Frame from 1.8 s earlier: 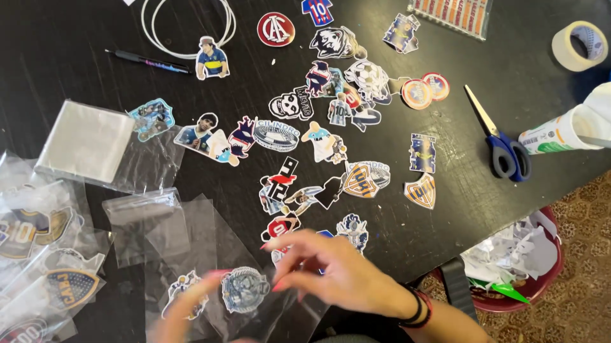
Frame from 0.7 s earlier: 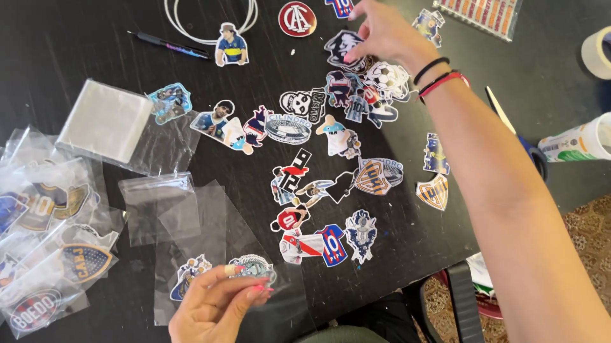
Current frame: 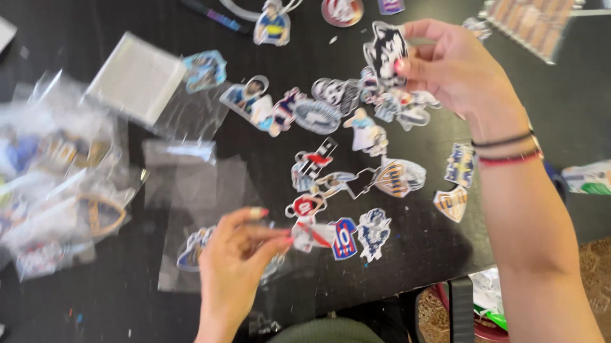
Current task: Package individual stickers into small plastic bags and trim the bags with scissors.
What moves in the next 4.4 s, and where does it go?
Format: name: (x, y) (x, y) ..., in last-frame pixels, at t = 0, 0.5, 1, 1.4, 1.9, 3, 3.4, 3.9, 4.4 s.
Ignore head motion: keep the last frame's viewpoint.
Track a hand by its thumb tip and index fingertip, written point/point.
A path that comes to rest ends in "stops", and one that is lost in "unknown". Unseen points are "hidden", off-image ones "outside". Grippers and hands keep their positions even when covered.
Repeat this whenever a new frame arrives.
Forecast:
black and white husky sticker: (386, 52) (294, 194) (287, 204) (297, 198) (295, 200) (283, 204) (311, 150) (314, 171) (288, 195)
clear plastic bag for husky sticker: (291, 272) (292, 256) (290, 262) (288, 268) (291, 259) (296, 233) (293, 244) (297, 246) (310, 244)
left hand: (287, 238)/(268, 212) (290, 227)/(270, 204) (294, 227)/(271, 205) (293, 232)/(268, 204) (296, 231)/(272, 207) (281, 216)/(276, 201) (290, 213)/(259, 187) (290, 211)/(263, 185) (300, 222)/(278, 188)
right hand: (396, 68)/(396, 43) (318, 196)/(315, 186) (311, 207)/(316, 197) (322, 200)/(331, 192) (323, 202)/(331, 190) (303, 201)/(313, 200) (335, 164)/(338, 153) (337, 179)/(345, 165) (317, 189)/(306, 162)

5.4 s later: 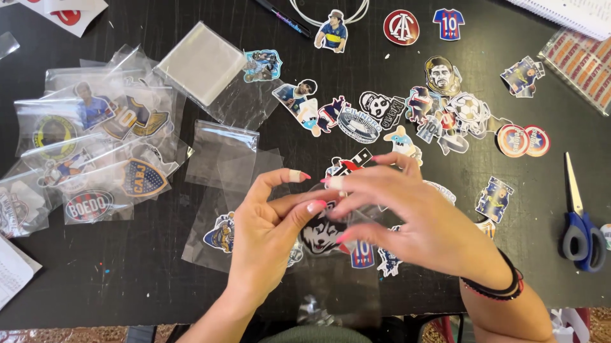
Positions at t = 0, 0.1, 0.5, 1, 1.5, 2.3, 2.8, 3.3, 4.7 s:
black and white husky sticker: (322, 232) (321, 222) (320, 225) (329, 212) (329, 203) (320, 209) (315, 199) (328, 195) (352, 252)
clear plastic bag for husky sticker: (334, 267) (336, 258) (330, 261) (325, 239) (339, 221) (322, 208) (327, 190) (339, 189) (347, 237)
left hand: (317, 202)/(303, 180) (317, 201)/(304, 178) (315, 197)/(299, 169) (315, 216)/(307, 189) (324, 218)/(301, 190) (312, 188)/(296, 172) (302, 179)/(281, 168) (313, 203)/(304, 174) (298, 262)/(321, 186)
right hand: (344, 242)/(334, 184) (338, 252)/(323, 187) (329, 240)/(316, 169) (346, 211)/(337, 146) (343, 208)/(341, 147) (332, 193)/(325, 143) (329, 187)/(340, 133) (363, 166)/(370, 115) (386, 235)/(372, 232)

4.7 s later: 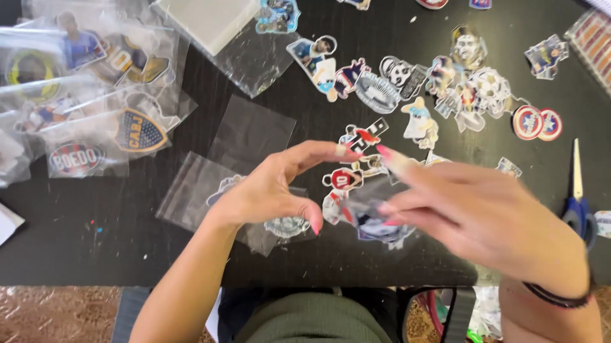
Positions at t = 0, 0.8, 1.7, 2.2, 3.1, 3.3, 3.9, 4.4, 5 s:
black and white husky sticker: (377, 227) (122, 285) hidden hidden hidden hidden hidden hidden hidden
clear plastic bag for husky sticker: (372, 212) (90, 246) (271, 218) (36, 235) hidden hidden hidden hidden hidden
clear bag with round blue-grey sticker: (286, 223) (284, 203) (280, 242) (80, 255) (264, 234) (280, 238) (173, 241) (143, 231) (229, 260)
clear bag with blue and yellow sticker: (239, 176) (239, 176) (239, 176) (239, 176) (239, 176) (239, 176) (239, 176) (232, 229) (234, 232)
empty clear plastic bag: (205, 198) (205, 198) (205, 198) (198, 209) (225, 192) (250, 183) (311, 138) (290, 132) (290, 132)
left hand: (320, 235)/(346, 156) (33, 234)/(82, 222) (265, 229)/(243, 169) outside (243, 199)/(264, 152) (247, 189)/(280, 155) (115, 211)/(108, 177) (74, 196)/(86, 161) (206, 228)/(221, 188)
right hand: (415, 212)/(401, 207) (269, 232)/(252, 230) (285, 177)/(302, 121) (248, 232)/(202, 211) (272, 201)/(257, 127) (285, 172)/(278, 104) (323, 88)/(327, 40) (239, 293)/(216, 256) (243, 196)/(236, 145)

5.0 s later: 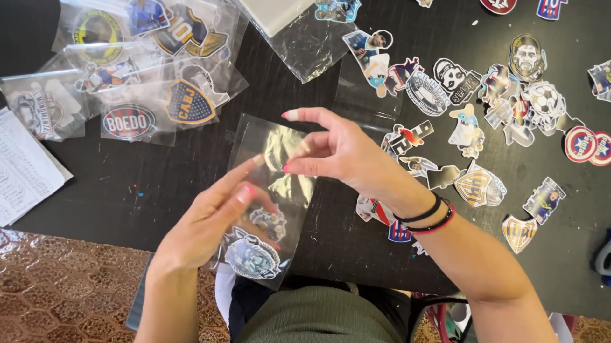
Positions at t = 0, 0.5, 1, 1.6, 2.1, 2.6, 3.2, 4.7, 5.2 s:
black and white husky sticker: hidden hidden hidden hidden (234, 209) (255, 216) (279, 224) hidden hidden
clear plastic bag for husky sticker: hidden hidden hidden hidden (263, 185) (281, 193) (302, 202) hidden hidden
clear bag with round blue-grey sticker: (260, 233) (267, 216) (267, 227) (263, 223) (263, 204) (296, 218) (306, 221) (308, 219) (306, 216)
clear bag with blue and yellow sticker: (272, 205) (263, 197) (264, 207) (261, 208) (265, 199) (319, 199) (333, 198) hidden hidden
blue-handled scissors: (604, 259) (604, 259) (604, 259) (604, 259) (604, 259) (604, 259) (604, 259) (604, 259) outside
left hand: (249, 196)/(264, 161) (257, 206)/(224, 193) (256, 208)/(224, 199) (259, 210)/(222, 200) (284, 168)/(273, 151) (311, 180)/(304, 168) (317, 175)/(318, 157) (325, 182)/(328, 188) (324, 179)/(326, 184)
right hand: (290, 169)/(285, 119) (283, 161)/(284, 121) (283, 165)/(276, 123) (293, 165)/(281, 136) (310, 155)/(306, 101) (342, 163)/(350, 130) (336, 155)/(331, 133) (494, 170)/(495, 155) (602, 262)/outside

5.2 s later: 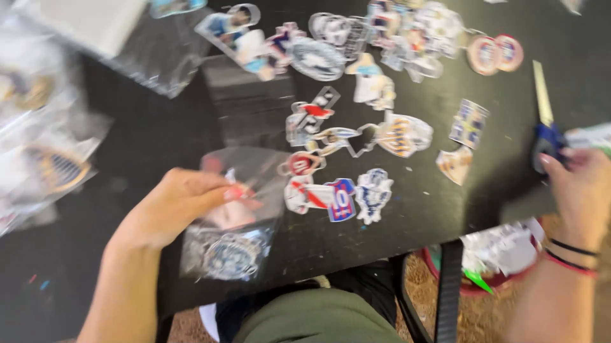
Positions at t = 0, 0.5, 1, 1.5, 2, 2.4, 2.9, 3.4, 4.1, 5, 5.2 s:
clear bag with round blue-grey sticker: (234, 238) (208, 245) (193, 251) (189, 252) (184, 255) (181, 254) (182, 255) (178, 256) (173, 265) (123, 220) (109, 206)
clear bag with blue and yellow sticker: hidden (224, 229) (215, 235) (211, 237) hidden hidden hidden hidden hidden (139, 202) (138, 191)
blue-handled scissors: (546, 129) (542, 149) (351, 215) (321, 205) (322, 204) (324, 202) (302, 202) (306, 195) (292, 197) (526, 155) (538, 148)
left hand: (237, 193)/(247, 195) (233, 190)/(248, 193) (230, 195)/(248, 199) (232, 197)/(249, 202) (230, 197)/(249, 202) (231, 197)/(248, 205) (236, 203)/(250, 197) (234, 207)/(251, 197) (239, 220)/(256, 206) (148, 156)/(139, 126) (121, 156)/(62, 119)
right hand: (543, 158)/(564, 154) (536, 147)/(521, 155) (362, 250)/(401, 232) (337, 240)/(378, 210) (335, 230)/(377, 213) (335, 224)/(374, 214) (321, 227)/(352, 221) (327, 215)/(356, 214) (312, 219)/(340, 211) (518, 175)/(516, 176) (531, 168)/(545, 169)

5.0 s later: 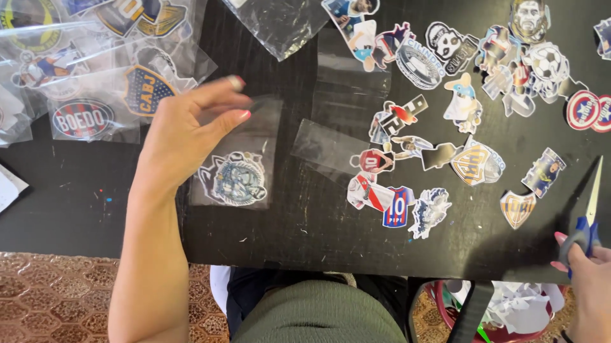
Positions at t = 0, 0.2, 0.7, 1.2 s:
clear bag with round blue-grey sticker: (239, 167) (231, 150) stops
blue-handled scissors: (587, 224) (593, 220) (608, 221) (608, 221)
left hand: (246, 114)/(243, 83) (216, 106)/(183, 56) (330, 178)/(311, 128) (309, 141)/(313, 141)
right hand: (568, 241)/(565, 241) (577, 238)/(591, 243) (374, 185)/(377, 160) (374, 173)/(379, 143)

